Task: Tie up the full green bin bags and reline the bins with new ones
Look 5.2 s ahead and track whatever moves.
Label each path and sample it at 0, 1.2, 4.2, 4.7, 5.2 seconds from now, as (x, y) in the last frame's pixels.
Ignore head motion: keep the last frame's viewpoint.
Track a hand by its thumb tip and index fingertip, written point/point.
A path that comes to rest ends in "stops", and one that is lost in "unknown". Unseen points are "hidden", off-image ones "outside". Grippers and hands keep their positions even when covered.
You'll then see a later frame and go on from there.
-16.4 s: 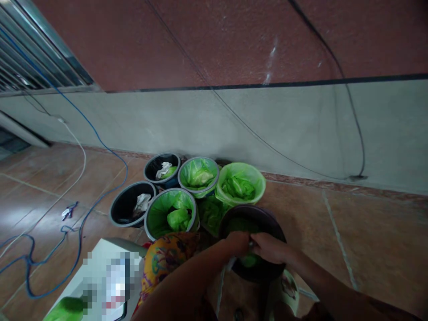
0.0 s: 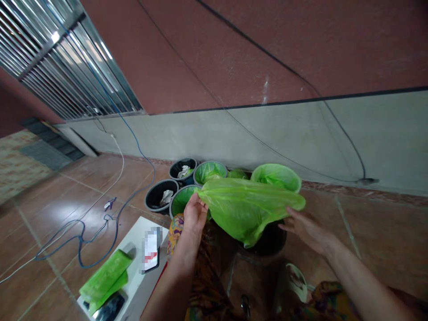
empty green bin liner: (247, 207) hidden (248, 206) (256, 215) (245, 226)
left hand: (200, 190)/(200, 195) (203, 199)/(197, 194) (211, 203)/(212, 200) (209, 206)/(210, 201) (202, 206)/(203, 199)

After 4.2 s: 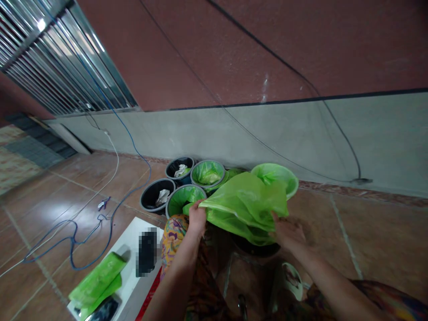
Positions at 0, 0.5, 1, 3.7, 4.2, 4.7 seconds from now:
empty green bin liner: (245, 207) (254, 216) (243, 228) (257, 237) (260, 234) (257, 234)
left hand: (208, 204)/(209, 201) (207, 208)/(208, 203) (199, 208)/(200, 201) (226, 207)/(228, 208) (239, 221)/(229, 210) (227, 219)/(226, 214)
right hand: (272, 231)/(270, 218) (262, 226)/(265, 227) (275, 211)/(273, 213) unknown

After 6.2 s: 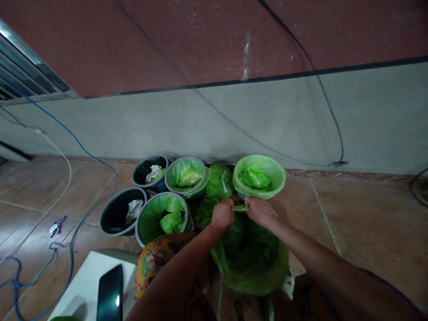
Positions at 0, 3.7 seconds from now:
empty green bin liner: (249, 251) (250, 233)
left hand: (229, 210)/(233, 210) (218, 213)/(219, 216)

